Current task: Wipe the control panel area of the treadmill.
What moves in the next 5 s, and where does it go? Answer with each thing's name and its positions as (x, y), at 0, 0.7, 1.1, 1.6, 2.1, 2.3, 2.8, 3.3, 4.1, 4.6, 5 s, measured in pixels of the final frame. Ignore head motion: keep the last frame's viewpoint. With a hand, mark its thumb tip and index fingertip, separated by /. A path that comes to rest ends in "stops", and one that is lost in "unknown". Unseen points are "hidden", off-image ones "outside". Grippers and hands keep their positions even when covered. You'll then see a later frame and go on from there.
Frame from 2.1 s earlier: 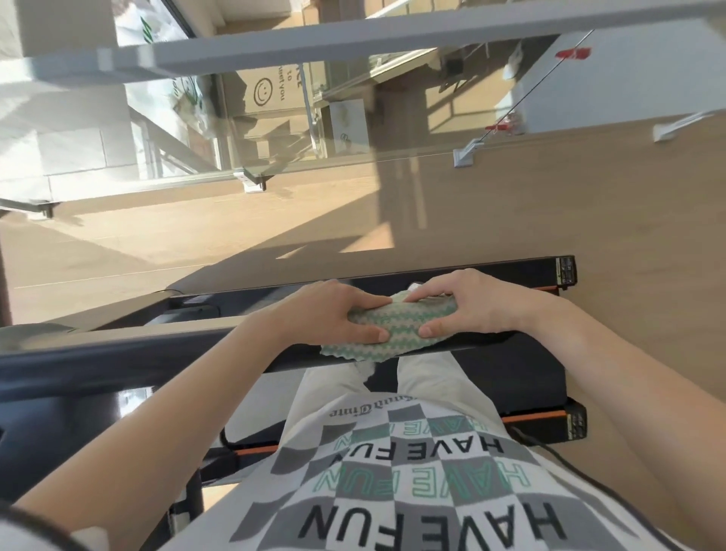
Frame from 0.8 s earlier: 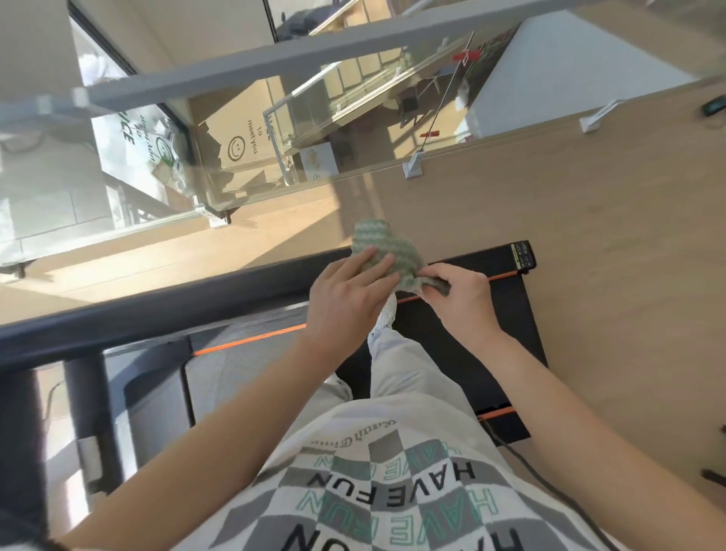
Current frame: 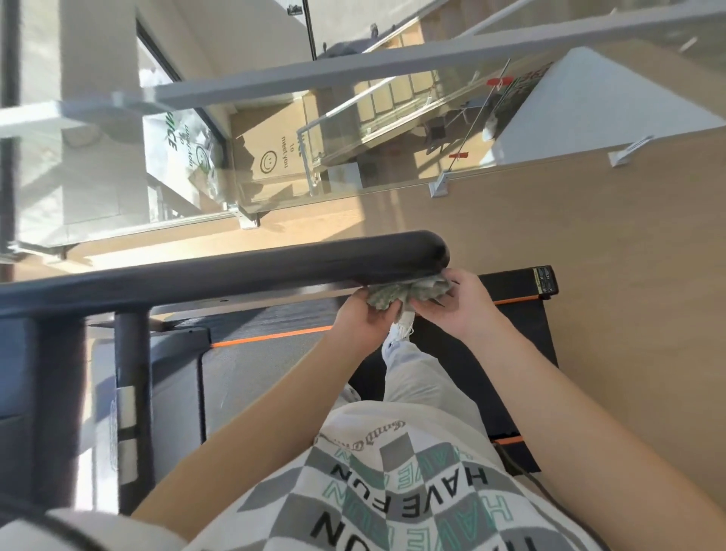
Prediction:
green striped cleaning cloth: (408, 291) (399, 286) (372, 291) (273, 303) (192, 316) (177, 315) (281, 301) (362, 279) (232, 263) (247, 257) (139, 284)
left hand: (378, 287)/(389, 292) (387, 288)/(389, 286) (344, 291)/(356, 288) (244, 300)/(256, 294) (172, 313)/(170, 310) (165, 309)/(152, 310) (268, 300)/(264, 300) (351, 278)/(351, 279) (157, 355)/(131, 339) (144, 363)/(119, 341) (147, 364)/(120, 342)
right hand: (435, 273)/(425, 274) (428, 272)/(420, 272) (398, 278)/(393, 276) (296, 291)/(297, 291) (198, 307)/(208, 308) (184, 307)/(193, 310) (293, 294)/(294, 294) (374, 279)/(384, 268) (246, 288)/(223, 268) (257, 278)/(246, 262) (177, 308)/(146, 299)

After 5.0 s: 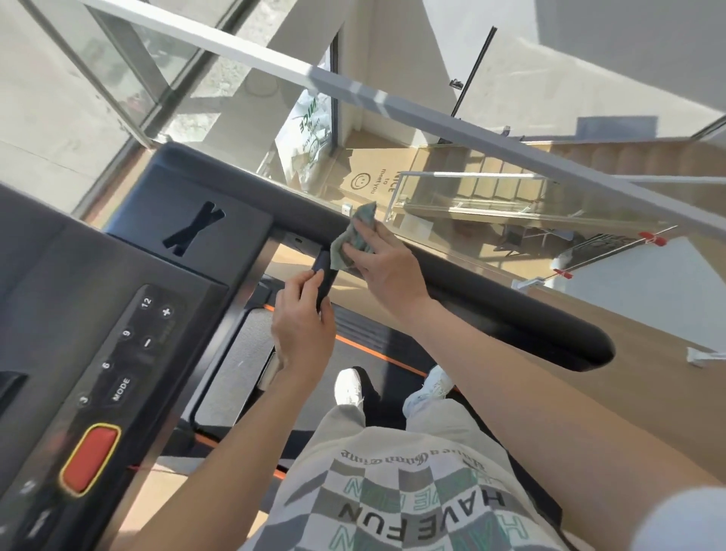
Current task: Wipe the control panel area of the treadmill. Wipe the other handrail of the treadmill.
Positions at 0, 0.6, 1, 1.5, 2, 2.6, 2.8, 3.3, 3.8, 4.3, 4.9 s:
green striped cleaning cloth: (354, 237) (503, 298) (465, 285) (367, 276) (262, 375) outside outside outside outside outside outside
left hand: (323, 303)/(318, 274) (336, 307)/(319, 274) (336, 309)/(318, 276) (351, 373)/(345, 354) outside/(315, 538) outside outside outside outside outside outside
right hand: (365, 272)/(352, 252) (496, 320)/(502, 297) (464, 309)/(465, 287) (382, 286)/(374, 287) (284, 374)/(264, 377) outside outside outside outside outside outside

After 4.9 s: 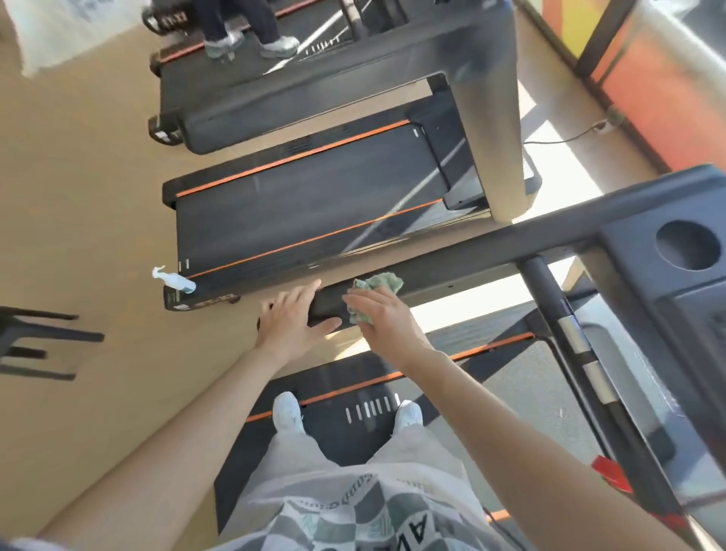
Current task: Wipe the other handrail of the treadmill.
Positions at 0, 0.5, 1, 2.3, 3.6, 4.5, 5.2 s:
green striped cleaning cloth: (373, 294) (372, 267) (318, 282) (149, 201) (208, 97) (254, 80) (230, 84)
left hand: (339, 316)/(318, 281) (299, 336)/(294, 297) (222, 323)/(230, 310) (140, 188)/(140, 187) (206, 96)/(228, 86) (250, 83)/(276, 74) (222, 83)/(244, 79)
right hand: (367, 325)/(349, 303) (365, 305)/(352, 288) (310, 303)/(301, 293) (156, 207)/(158, 167) (206, 94)/(228, 91) (244, 79)/(265, 83) (220, 86)/(237, 93)

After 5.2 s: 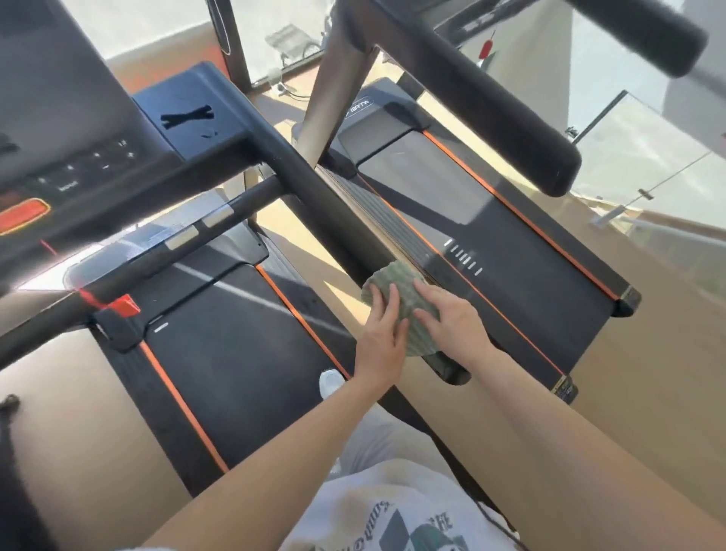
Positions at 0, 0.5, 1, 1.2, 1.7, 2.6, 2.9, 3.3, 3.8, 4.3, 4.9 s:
green striped cleaning cloth: (403, 304) (324, 208) (276, 159) (259, 145) (208, 97) (197, 120) (207, 123) (191, 90) (202, 88) (196, 90) (230, 118)
left hand: (406, 317)/(392, 281) (336, 210)/(329, 185) (280, 157)/(268, 136) (262, 138)/(248, 116) (204, 93)/(186, 73) (196, 148)/(182, 122) (211, 151)/(190, 121) (197, 105)/(172, 80) (195, 75)/(182, 83) (199, 119)/(187, 88) (224, 130)/(220, 115)
right hand: (416, 310)/(415, 280) (345, 212)/(345, 196) (293, 177)/(290, 150) (272, 155)/(271, 126) (218, 107)/(218, 81) (204, 156)/(192, 124) (214, 149)/(209, 126) (200, 106)/(202, 81) (197, 79)/(203, 59) (204, 116)/(207, 90) (236, 139)/(249, 116)

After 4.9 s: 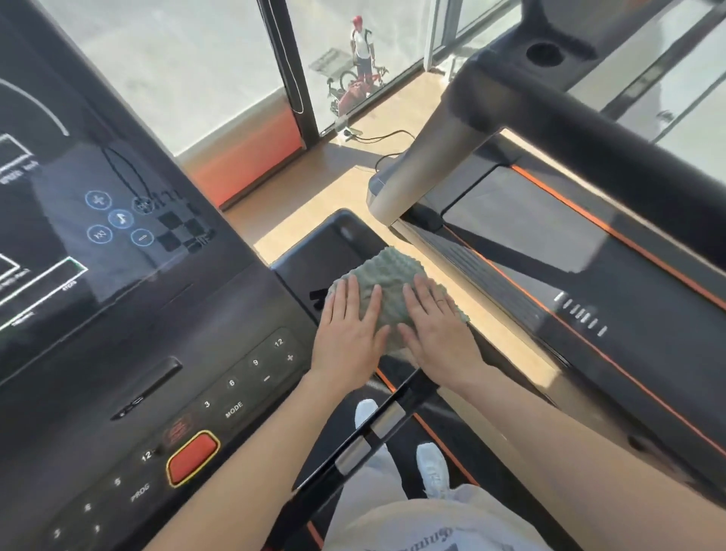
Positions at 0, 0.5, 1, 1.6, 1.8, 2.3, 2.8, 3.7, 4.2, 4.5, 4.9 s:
green striped cleaning cloth: (389, 293) (401, 295) (471, 357) (588, 474) (633, 517) outside outside outside (665, 546) outside (539, 514)
left hand: (391, 321)/(374, 285) (410, 281)/(411, 252) (464, 362)/(480, 320) (567, 487)/(590, 432) (612, 531)/(635, 473) outside outside outside (615, 544)/(623, 533) (583, 540)/(586, 532) (525, 502)/(523, 493)
right hand: (400, 321)/(408, 283) (415, 297)/(420, 273) (476, 384)/(495, 339) (586, 511)/(618, 468) outside/(672, 515) outside outside outside outside outside outside

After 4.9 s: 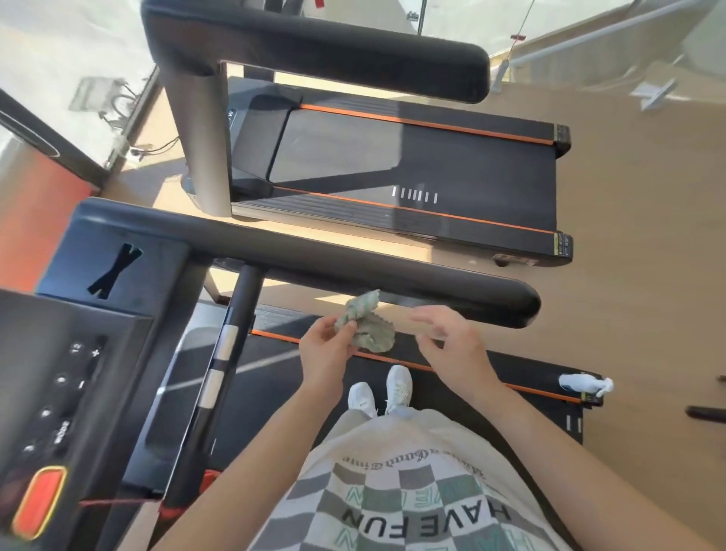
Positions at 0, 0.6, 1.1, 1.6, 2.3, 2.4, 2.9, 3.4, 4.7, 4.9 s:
green striped cleaning cloth: (366, 324) (328, 295) (297, 287) (364, 299) (412, 304) (432, 309) (516, 332) (474, 325) (370, 307) (310, 285)
left hand: (353, 323)/(351, 319) (323, 292)/(320, 284) (300, 285)/(278, 283) (361, 295)/(355, 295) (408, 297)/(397, 297) (429, 302)/(419, 303) (511, 328)/(503, 329) (464, 318)/(455, 319) (355, 299)/(350, 298) (301, 281)/(292, 278)
right hand: (422, 334)/(408, 316) (431, 295)/(426, 268) (441, 296)/(434, 268) (481, 297)/(472, 270) (515, 294)/(500, 275) (518, 295)/(504, 276) (524, 294)/(508, 276) (525, 298)/(509, 276) (404, 293)/(391, 252) (405, 293)/(392, 253)

